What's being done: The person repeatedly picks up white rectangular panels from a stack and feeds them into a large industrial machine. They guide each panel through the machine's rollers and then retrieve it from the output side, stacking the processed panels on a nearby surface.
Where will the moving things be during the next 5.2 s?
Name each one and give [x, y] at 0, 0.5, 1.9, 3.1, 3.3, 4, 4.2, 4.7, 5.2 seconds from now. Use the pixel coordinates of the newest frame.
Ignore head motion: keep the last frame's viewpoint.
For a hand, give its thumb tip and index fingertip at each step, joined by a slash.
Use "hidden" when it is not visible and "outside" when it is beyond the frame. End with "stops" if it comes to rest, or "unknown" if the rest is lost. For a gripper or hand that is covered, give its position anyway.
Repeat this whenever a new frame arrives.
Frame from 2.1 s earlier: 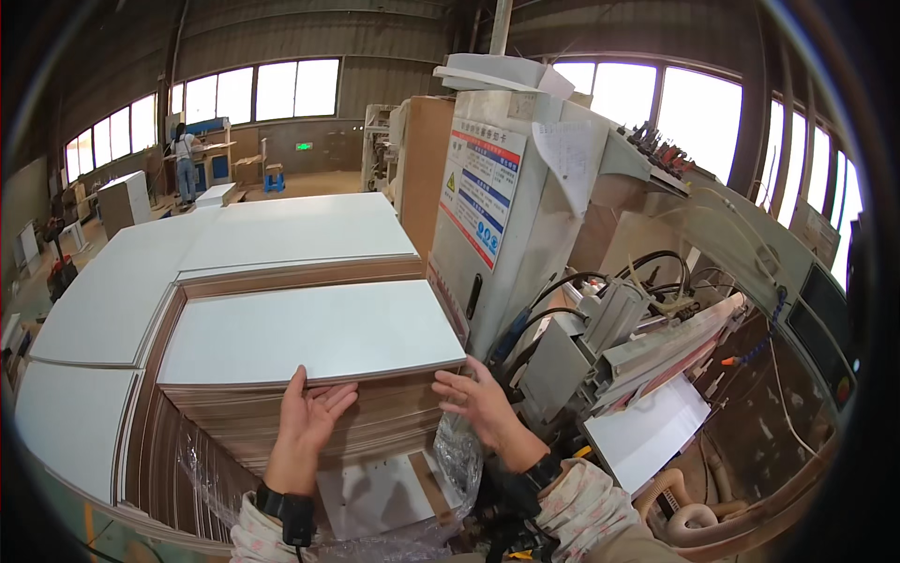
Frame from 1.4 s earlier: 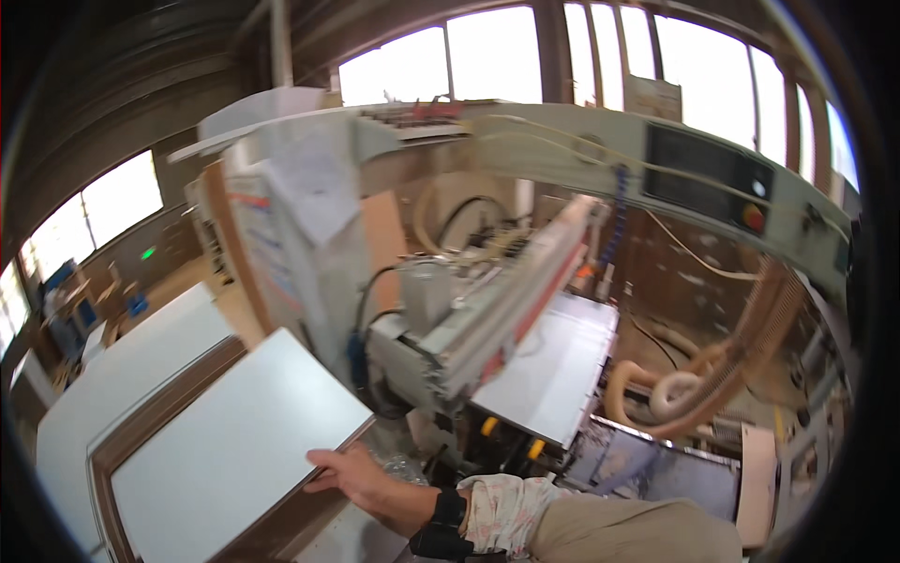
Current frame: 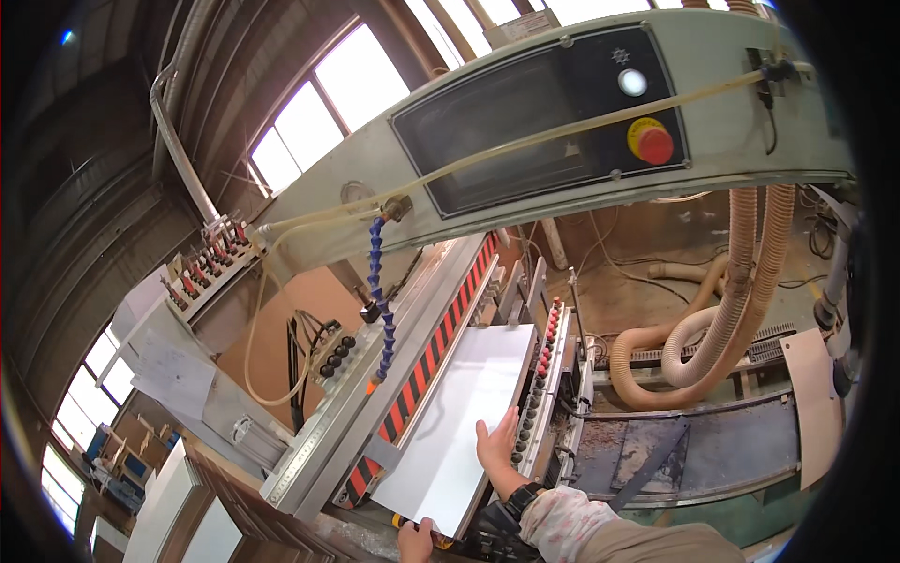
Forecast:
white rectangular panel: [457, 422] [453, 428] [410, 469] [410, 469] [410, 469] hidden hidden hidden hidden
white rectangular panel: [214, 536] [214, 536] outside outside outside [469, 466] [457, 438] [439, 437] [451, 444]
left hand: [428, 521]/[426, 520] [421, 519]/[426, 518] [251, 542]/[253, 533] outside outside [418, 554]/[413, 549] [415, 529]/[416, 530] [420, 516]/[418, 514] [454, 515]/[421, 505]
right hand: [480, 423]/[516, 407] [500, 428]/[516, 410] [406, 502]/[407, 496] [319, 562]/[313, 549] [421, 520]/[409, 514] [529, 436]/[538, 420] [491, 430]/[526, 410] [492, 412]/[523, 396] [519, 413]/[519, 398]

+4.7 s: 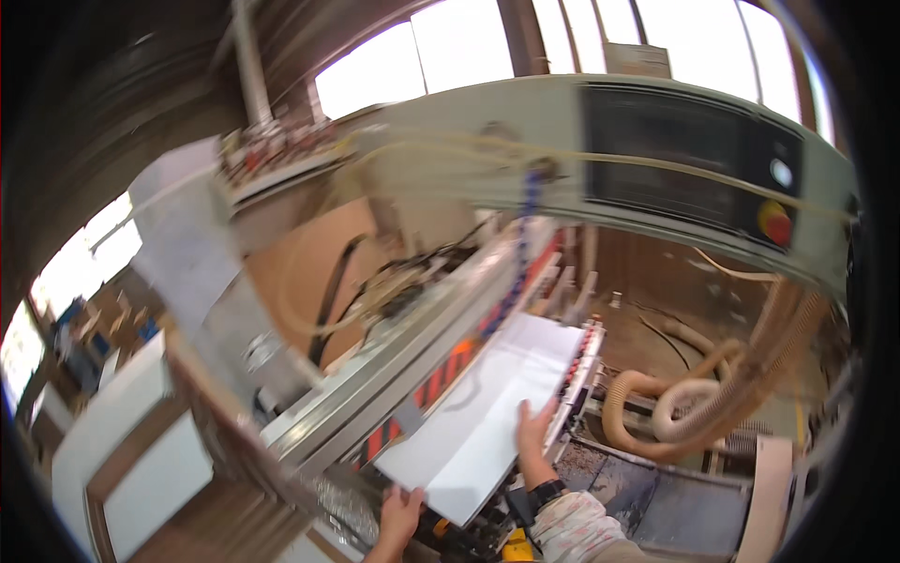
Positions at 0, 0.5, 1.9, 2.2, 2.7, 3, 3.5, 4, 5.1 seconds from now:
white rectangular panel: [485, 415] [484, 425] [494, 403] [500, 402] [515, 401] [521, 394] [522, 384] [515, 359] [537, 347]
left hand: [421, 491]/[415, 488] [465, 500]/[428, 481] [435, 501]/[411, 482] [433, 500]/[407, 480] [429, 491]/[415, 471] [528, 430]/[507, 417] [528, 418]/[514, 409] [510, 380]/[509, 367] [523, 381]/[526, 383]
right hand: [524, 404]/[555, 398] [557, 413]/[556, 398] [511, 424]/[532, 411] [509, 426]/[526, 412] [515, 426]/[529, 411] [547, 463]/[537, 458] [547, 491]/[535, 488] [529, 454]/[518, 448] [535, 414]/[527, 407]

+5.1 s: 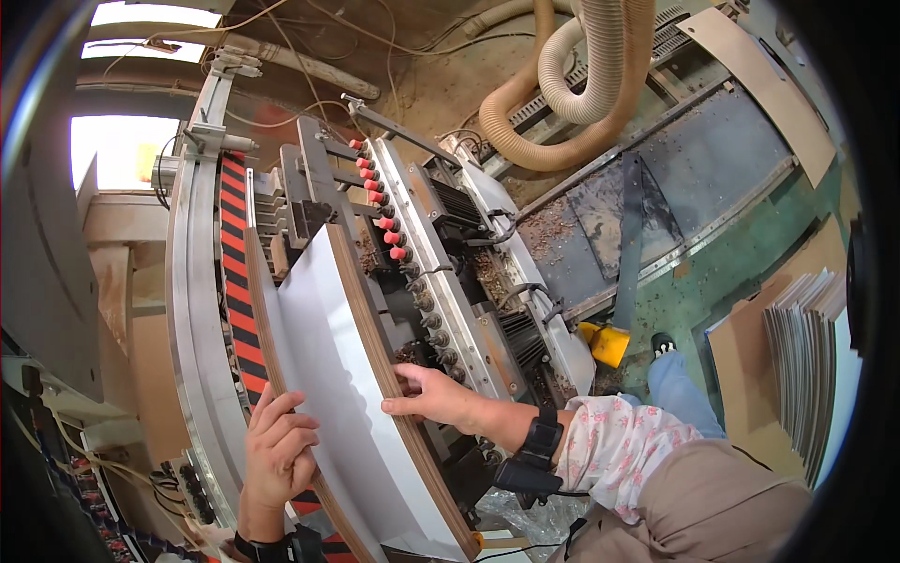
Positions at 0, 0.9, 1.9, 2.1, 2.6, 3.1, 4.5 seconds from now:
white rectangular panel: [277, 377] [276, 375] hidden hidden hidden [370, 411] [370, 411]
white panel with drilled holes: [352, 387] [353, 387] [835, 398] hidden hidden hidden hidden
left hand: [305, 447]/[309, 445] [298, 443]/[302, 435] [560, 426]/[553, 382] [786, 408]/[767, 399] [843, 327]/[836, 318] [794, 384]/[782, 373] outside
right hand: [384, 407]/[381, 386] [364, 393]/[374, 384] unknown

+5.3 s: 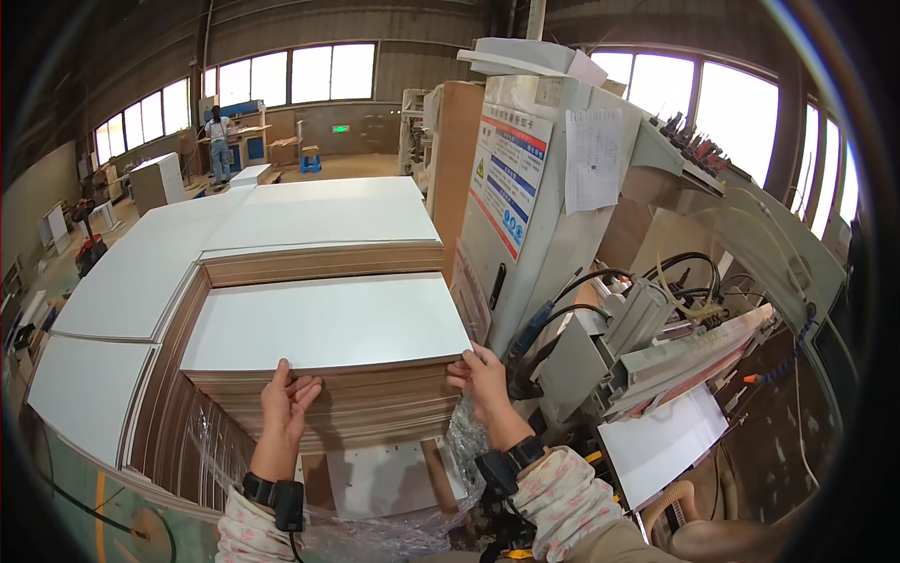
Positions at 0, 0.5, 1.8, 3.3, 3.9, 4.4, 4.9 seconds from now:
white rectangular panel: [330, 324] [368, 327] [681, 510] [685, 434] [671, 436] [686, 431] [704, 443]
left hand: [282, 361]/[295, 373] [286, 386]/[279, 370] [492, 553]/[478, 544] [599, 462]/[596, 461] [614, 468]/[600, 459] [603, 484]/[601, 472] [601, 485]/[598, 480]
right hand: [467, 352]/[465, 344] [475, 376]/[466, 375] [664, 531]/[661, 522] [682, 462]/[679, 461] [689, 465]/[694, 460] [684, 462]/[690, 461] [679, 455]/[689, 457]

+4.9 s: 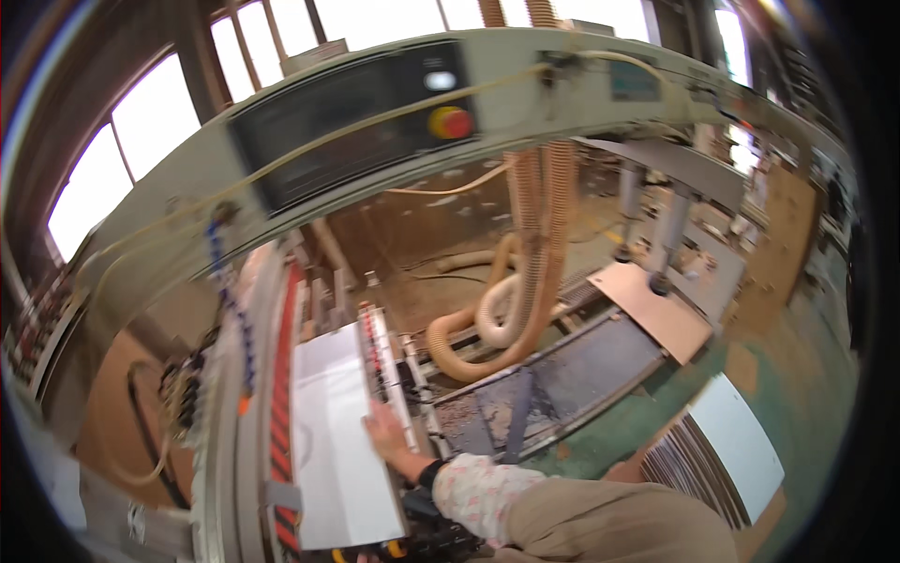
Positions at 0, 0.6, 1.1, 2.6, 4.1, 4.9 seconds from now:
white rectangular panel: [337, 436] [377, 392] [377, 392] [352, 364] [331, 374] hidden
white panel with drilled holes: hidden hidden hidden [362, 399] [375, 397] [689, 419]
left hand: outside/[367, 554] [443, 544]/[443, 536] [376, 452]/[349, 441] [344, 423]/[361, 399] [330, 413]/[336, 406] [487, 449]/[487, 433]
right hand: [364, 420]/[372, 401] [410, 439]/[413, 448] [448, 435]/[443, 444] [351, 435]/[360, 416] [372, 420]/[365, 421] [698, 447]/[699, 444]

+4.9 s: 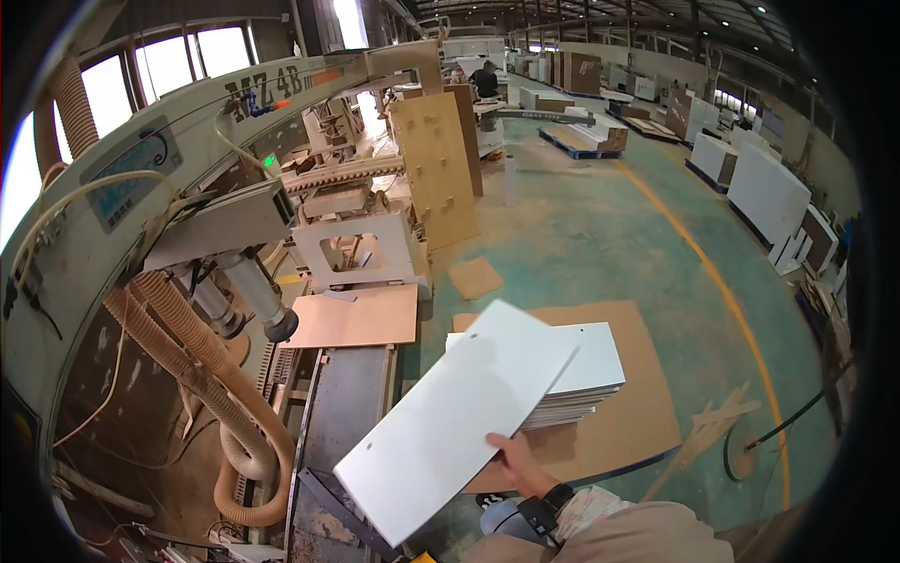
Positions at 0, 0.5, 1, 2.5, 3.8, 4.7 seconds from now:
white panel with drilled holes: [453, 419] [528, 370] [523, 360] hidden hidden hidden
left hand: outside [451, 419]/[451, 421] [460, 420]/[464, 427] unknown
right hand: [488, 436]/[487, 428] [556, 389]/[557, 388] [527, 410]/[532, 420] unknown

